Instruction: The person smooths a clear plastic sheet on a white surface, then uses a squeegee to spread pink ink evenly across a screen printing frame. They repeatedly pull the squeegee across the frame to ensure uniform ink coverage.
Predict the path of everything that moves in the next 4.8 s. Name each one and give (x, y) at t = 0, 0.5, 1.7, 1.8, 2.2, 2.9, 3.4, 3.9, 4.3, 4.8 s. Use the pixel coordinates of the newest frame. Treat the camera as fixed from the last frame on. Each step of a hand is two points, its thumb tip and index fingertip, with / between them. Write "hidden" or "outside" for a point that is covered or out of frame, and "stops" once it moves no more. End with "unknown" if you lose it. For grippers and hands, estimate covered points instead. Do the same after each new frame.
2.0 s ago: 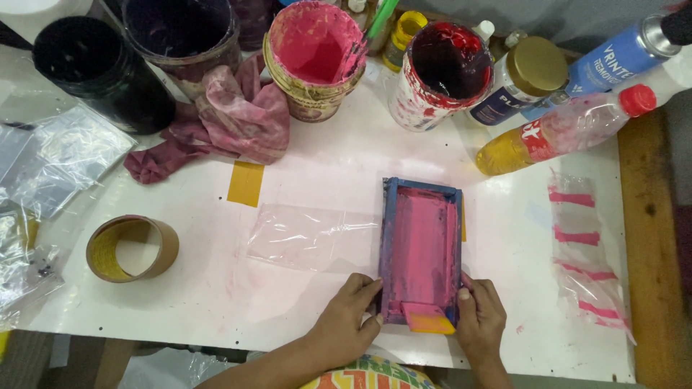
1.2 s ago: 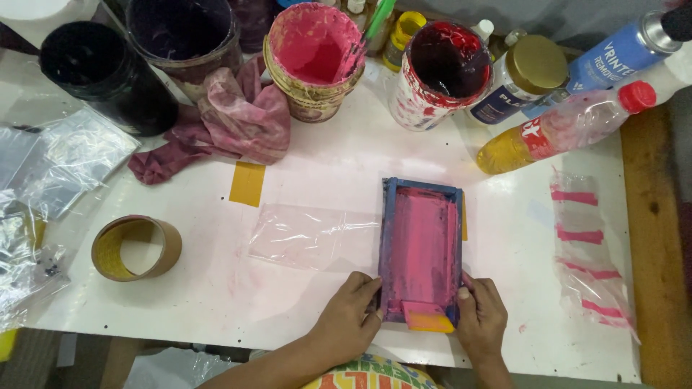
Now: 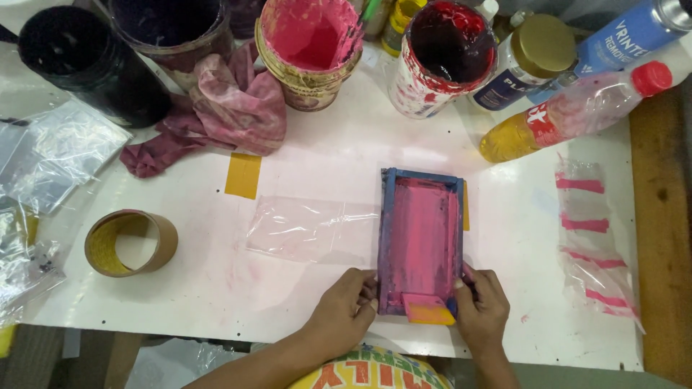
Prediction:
blue screen printing frame: (422, 244) (421, 244) (420, 246) (423, 246) (426, 246) (484, 260) (448, 252) (432, 249) stops
left hand: (372, 304)/(379, 276) (370, 308)/(381, 282) (375, 314)/(380, 275) (374, 313)/(382, 275) (377, 317)/(384, 275) (433, 332)/(449, 293) (399, 321)/(408, 281) (383, 318)/(391, 279) (380, 313)/(389, 276) (378, 314)/(388, 278)
right hand: (460, 282)/(463, 263) (459, 281)/(462, 261) (457, 284)/(463, 263) (458, 285)/(465, 263) (461, 285)/(468, 263) (512, 309)/(511, 297) (483, 294)/(490, 274) (469, 289)/(476, 268) (464, 289)/(471, 268) (462, 288)/(470, 267)

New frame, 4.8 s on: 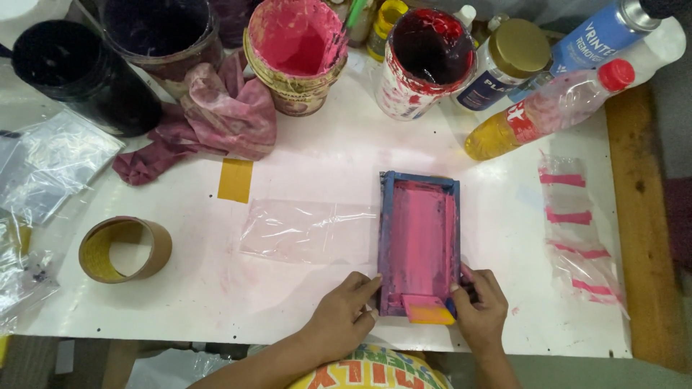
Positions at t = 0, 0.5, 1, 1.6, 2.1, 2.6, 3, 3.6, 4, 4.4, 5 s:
left hand: (373, 312)/(382, 277) (373, 310)/(379, 274) (370, 310)/(379, 274) (370, 311)/(379, 273) (375, 311)/(376, 262) (387, 284)/(381, 279) (388, 280)/(378, 281) (384, 280)/(382, 272) (397, 274)/(394, 239) (365, 276)/(358, 244) (352, 276)/(340, 235)
right hand: (454, 284)/(461, 263) (452, 283)/(458, 262) (451, 283)/(458, 260) (452, 282)/(459, 261) (452, 282)/(457, 261) (454, 282)/(456, 259) (456, 274)/(452, 260) (452, 273)/(450, 259) (458, 262)/(454, 258) (454, 253)/(450, 240) (364, 41)/(392, 8)

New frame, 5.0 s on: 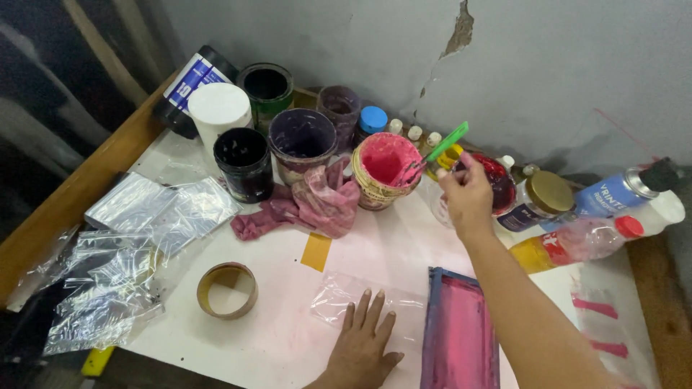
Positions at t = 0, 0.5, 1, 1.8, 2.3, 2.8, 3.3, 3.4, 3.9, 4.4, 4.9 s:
green-handled spatula: (430, 157) (420, 153) (433, 161) (471, 182) (575, 322) (536, 363) (524, 361) (523, 359) (523, 360) (523, 360) (515, 361)
right hand: (442, 172)/(461, 154) (418, 146)/(421, 156) (453, 151)/(449, 154) (509, 204)/(506, 207) (639, 358)/(623, 347) (570, 388)/(561, 376) (545, 383)/(543, 370) (541, 381)/(541, 371) (542, 384)/(544, 370) (540, 387)/(543, 373) outside/(535, 380)

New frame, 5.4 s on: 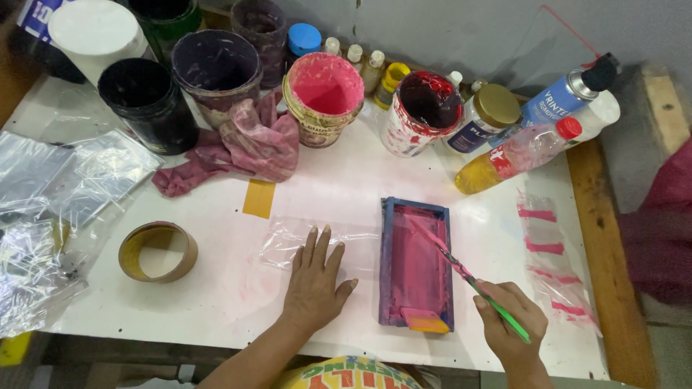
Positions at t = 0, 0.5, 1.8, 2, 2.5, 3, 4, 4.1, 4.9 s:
green-handled spatula: (464, 273) (479, 272) (477, 273) (475, 272) (478, 273) (503, 262) (371, 91) stops
left hand: (353, 279)/(341, 245) (355, 279)/(342, 245) (354, 279)/(341, 245) (355, 278)/(341, 245) (355, 279)/(341, 244) (355, 279)/(343, 245) (358, 280)/(345, 246) (357, 278)/(344, 244) (396, 298)/(395, 259)
right hand: (477, 296)/(482, 284) (504, 291)/(499, 279) (500, 292)/(497, 282) (497, 291)/(494, 281) (501, 291)/(498, 281) (540, 287)/(532, 293) (394, 114)/(402, 94) (410, 178)/(413, 168) (416, 321)/(419, 310)

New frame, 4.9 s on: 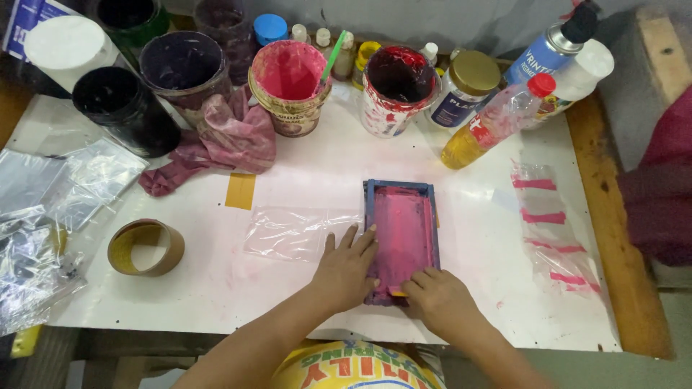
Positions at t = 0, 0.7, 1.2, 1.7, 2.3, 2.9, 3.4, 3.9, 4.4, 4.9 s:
small orange squeegee: (404, 290) (393, 225) (395, 223) (400, 281) (403, 197) (396, 211) (401, 233) (405, 206) (406, 215) (404, 271)
left hand: (378, 280)/(377, 241) (378, 292)/(373, 228) (383, 304)/(375, 230) (386, 306)/(377, 232) (386, 301)/(374, 229) stops
right hand: (402, 302)/(405, 290) (392, 230)/(392, 232) (393, 230)/(393, 231) (399, 280)/(402, 285) (403, 201)/(401, 201) (397, 212)/(394, 210) (401, 235)/(400, 234) (405, 206)/(404, 208) (407, 215)/(406, 217) (412, 275)/(401, 270)

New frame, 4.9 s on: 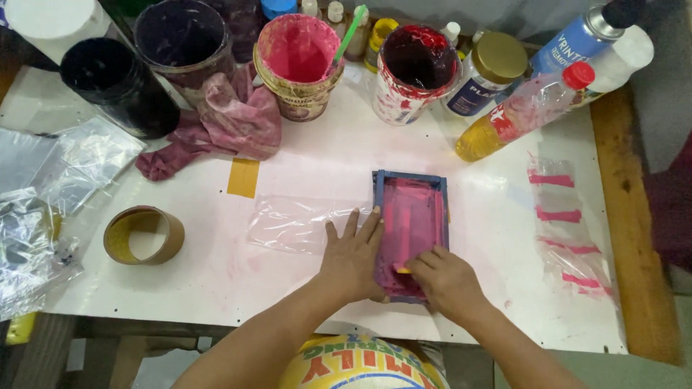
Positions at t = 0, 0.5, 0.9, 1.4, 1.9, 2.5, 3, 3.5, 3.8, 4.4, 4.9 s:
small orange squeegee: (411, 268) (417, 190) (411, 273) (416, 208) (411, 203) (422, 200) (420, 193) (417, 188) (416, 197) (416, 196) (417, 222)
left hand: (389, 303)/(383, 221) (391, 299)/(383, 223) (388, 299)/(382, 225) (386, 300)/(381, 223) (387, 299)/(380, 223) (386, 299)/(381, 224) (388, 300)/(382, 224) (402, 300)/(384, 226) stops
right hand: (418, 272)/(408, 267) (423, 191)/(424, 193) (413, 274)/(409, 275) (413, 216)/(423, 212) (413, 207)/(417, 206) (421, 205)/(428, 204) (422, 200)/(428, 191) (419, 192)/(421, 189) (418, 198)/(416, 201) (417, 201)/(416, 200) (418, 225)/(415, 226)

